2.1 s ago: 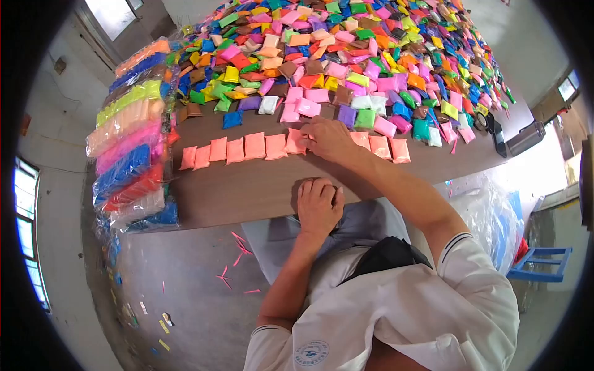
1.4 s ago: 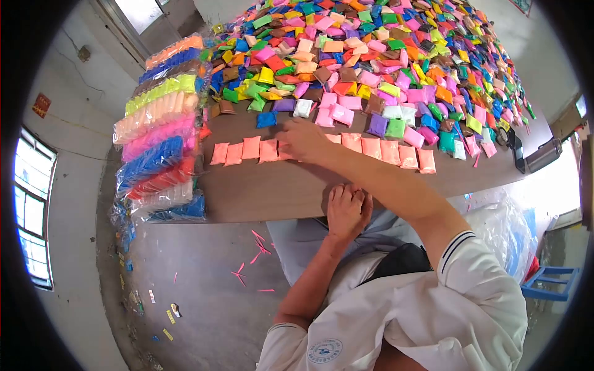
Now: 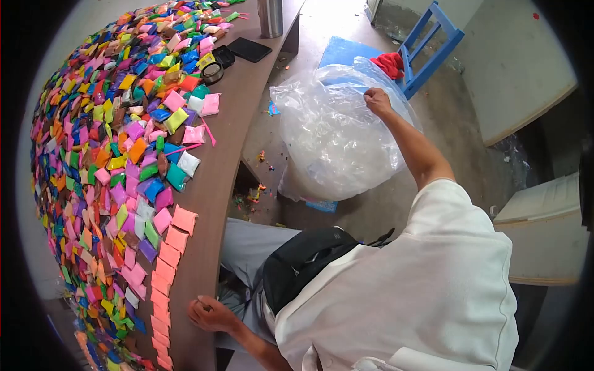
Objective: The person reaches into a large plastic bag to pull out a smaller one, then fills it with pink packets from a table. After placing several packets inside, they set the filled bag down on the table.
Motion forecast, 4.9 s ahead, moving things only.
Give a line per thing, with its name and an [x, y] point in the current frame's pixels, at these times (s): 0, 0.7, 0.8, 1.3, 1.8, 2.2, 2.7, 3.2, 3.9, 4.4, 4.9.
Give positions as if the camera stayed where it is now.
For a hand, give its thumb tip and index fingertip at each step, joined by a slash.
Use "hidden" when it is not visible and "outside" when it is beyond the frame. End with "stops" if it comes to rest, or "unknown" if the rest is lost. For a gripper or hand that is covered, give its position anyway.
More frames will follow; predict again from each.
small clear plastic bag: hidden hidden hidden hidden [358, 64] [255, 112] [197, 258] [201, 277] [213, 285] [208, 282] [208, 286]
left hand: [198, 298]/[203, 304] [197, 296]/[204, 305] [198, 298]/[205, 306] [197, 296]/[202, 304] [197, 298]/[202, 304] [197, 299]/[199, 302] [191, 283]/[205, 269] [195, 290]/[197, 274] [214, 291]/[207, 281] [198, 294]/[203, 284] [191, 308]/[198, 296]
right hand: [362, 95]/[366, 91] [356, 100]/[364, 102] [365, 119]/[374, 120] [369, 116]/[370, 114] [373, 55]/[368, 56] [263, 89]/[253, 95] [182, 228]/[188, 249] [192, 266]/[199, 273] [209, 267]/[198, 269] [214, 242]/[189, 233] [206, 245]/[203, 239]

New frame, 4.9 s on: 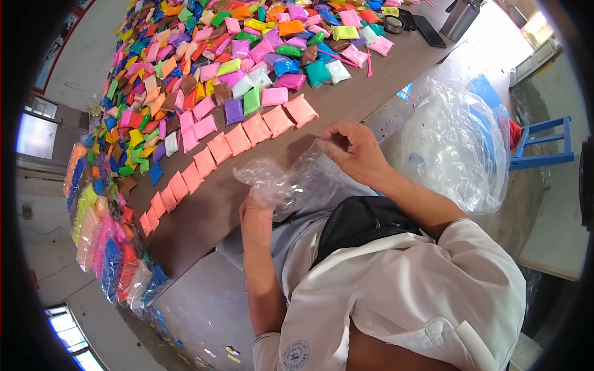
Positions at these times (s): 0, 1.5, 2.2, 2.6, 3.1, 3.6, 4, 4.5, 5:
small clear plastic bag: [290, 181] [300, 162] [303, 183] [317, 186] [296, 173] [295, 158] [294, 159] [299, 163] [306, 164]
left hand: [248, 190]/[263, 184] [265, 199]/[275, 198] [245, 191]/[268, 198] [255, 184]/[276, 180] [234, 180]/[265, 187] [242, 185]/[275, 186] [252, 191]/[272, 178] [262, 185]/[272, 179] [275, 187]/[274, 185]
right hand: [325, 144]/[327, 138] [353, 128]/[345, 124] [351, 167]/[353, 167] [298, 158]/[285, 136] [319, 130]/[306, 98] [331, 125]/[336, 99] [327, 139]/[341, 120] [338, 154]/[352, 142] [345, 153]/[357, 144]

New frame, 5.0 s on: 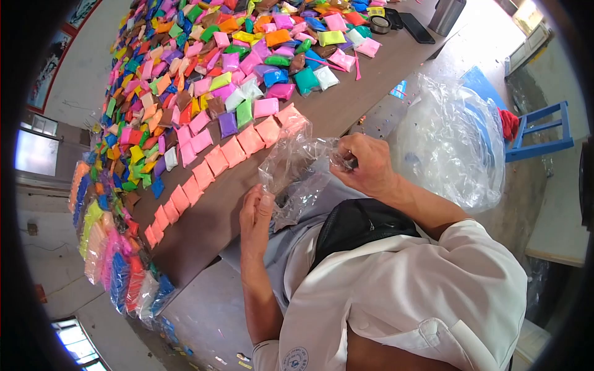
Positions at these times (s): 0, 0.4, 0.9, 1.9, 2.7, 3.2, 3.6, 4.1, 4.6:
small clear plastic bag: [297, 173] [297, 168] [300, 170] [291, 173] [294, 179] [299, 176] [303, 175] [313, 175] [318, 170]
left hand: [269, 196]/[269, 194] [270, 198]/[264, 195] [271, 197]/[264, 196] [243, 199]/[254, 210] [231, 207]/[246, 215] [237, 208]/[247, 203] [247, 207]/[251, 209] [265, 209]/[258, 209] [280, 202]/[272, 202]
right hand: [334, 160]/[343, 151] [338, 156]/[346, 148] [336, 166]/[348, 156] [338, 155]/[340, 135] [342, 136]/[339, 127] [344, 107]/[338, 117] [344, 105]/[339, 116] [326, 100]/[326, 116] [317, 102]/[317, 116]

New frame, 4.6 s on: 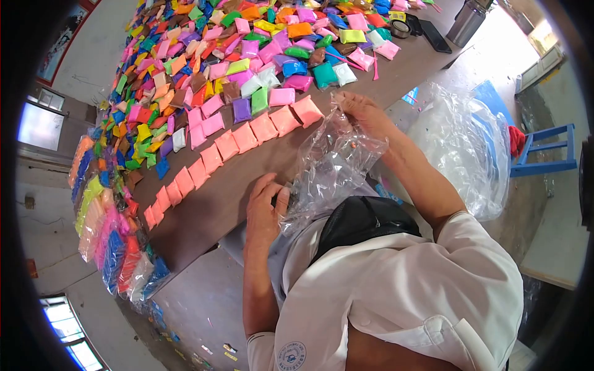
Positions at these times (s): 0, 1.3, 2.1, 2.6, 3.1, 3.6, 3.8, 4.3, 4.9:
small clear plastic bag: [332, 162] [289, 176] [312, 192] [310, 188] [312, 194] [311, 196] [311, 195] [314, 191] [319, 181]
left hand: [289, 192]/[281, 191] [228, 194]/[239, 190] [254, 183]/[266, 181] [255, 183]/[268, 188] [255, 182]/[262, 197] [268, 183]/[273, 186] [269, 183]/[271, 186] [271, 183]/[273, 188] [276, 183]/[279, 186]
right hand: [338, 95]/[337, 109] [347, 126]/[338, 102] [284, 179]/[280, 168] [273, 163]/[275, 159] [273, 182]/[273, 178] [270, 175]/[271, 174] [272, 174]/[274, 171] [279, 172]/[279, 166] [283, 160]/[284, 154]

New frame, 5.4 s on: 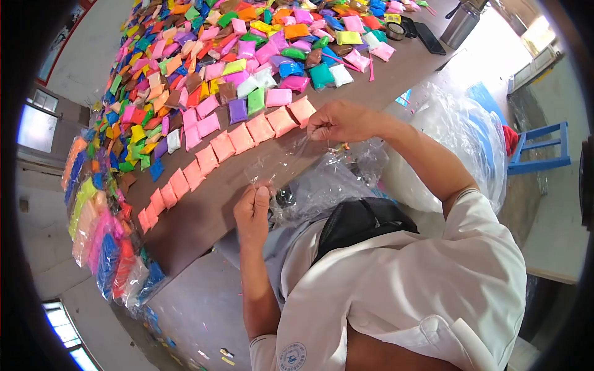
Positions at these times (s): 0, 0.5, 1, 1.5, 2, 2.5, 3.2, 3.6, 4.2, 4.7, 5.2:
small clear plastic bag: [317, 174] [300, 170] [290, 165] [297, 172] [311, 157] [294, 150] [275, 175] [276, 167] [265, 172] [260, 181] [261, 168]
left hand: [264, 188]/[270, 186] [244, 187]/[253, 182] [234, 184]/[248, 181] [244, 186]/[254, 185] [256, 191]/[259, 190] [251, 189]/[246, 181] [219, 202]/[225, 196] [222, 193]/[230, 190] [218, 197]/[219, 192] [206, 203]/[213, 200] [211, 204]/[219, 202]
right hand: [317, 140]/[313, 135] [350, 134]/[344, 127] [342, 114]/[340, 98] [296, 223]/[289, 210] [285, 209]/[283, 204] [282, 210]/[277, 206] [310, 191]/[302, 184] [298, 202]/[286, 189] [254, 212]/[245, 204] [310, 181]/[299, 165] [326, 108]/[320, 101]

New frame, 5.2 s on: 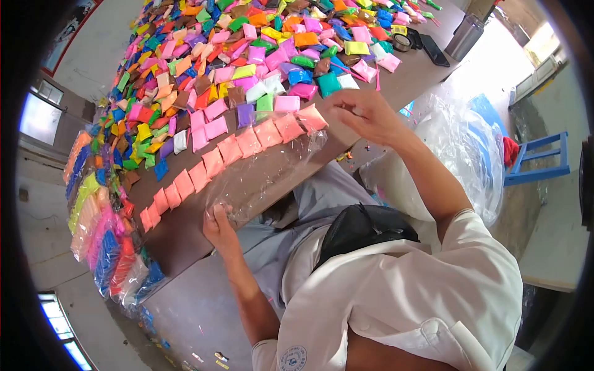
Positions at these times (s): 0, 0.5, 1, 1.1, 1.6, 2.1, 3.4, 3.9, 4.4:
small clear plastic bag: [267, 173] [275, 173] [272, 176] [272, 178] [276, 173] [275, 167] [271, 164] [285, 162] [292, 167]
salmon pink clay packet: [312, 119] [313, 120] [286, 124] [285, 125] [306, 121] [309, 108] [256, 170] [258, 189] [260, 197]
salmon pink clay packet: [290, 127] [290, 127] [290, 127] [290, 127] [308, 128] [314, 116] [253, 180] [257, 197] [255, 204]
left hand: [216, 206]/[224, 204] [219, 207]/[227, 208] [221, 208]/[224, 207] [221, 208]/[224, 207] [222, 208]/[227, 207] [223, 207]/[227, 205] [231, 204]/[234, 206] [236, 197]/[241, 197] [232, 197]/[242, 195]
right hand: [335, 116]/[329, 109] [321, 130]/[315, 115] [295, 138]/[289, 118] [296, 140]/[290, 121] [312, 132]/[303, 116] [313, 116]/[309, 98] [255, 180]/[259, 160] [256, 208]/[252, 181] [267, 214]/[266, 196]

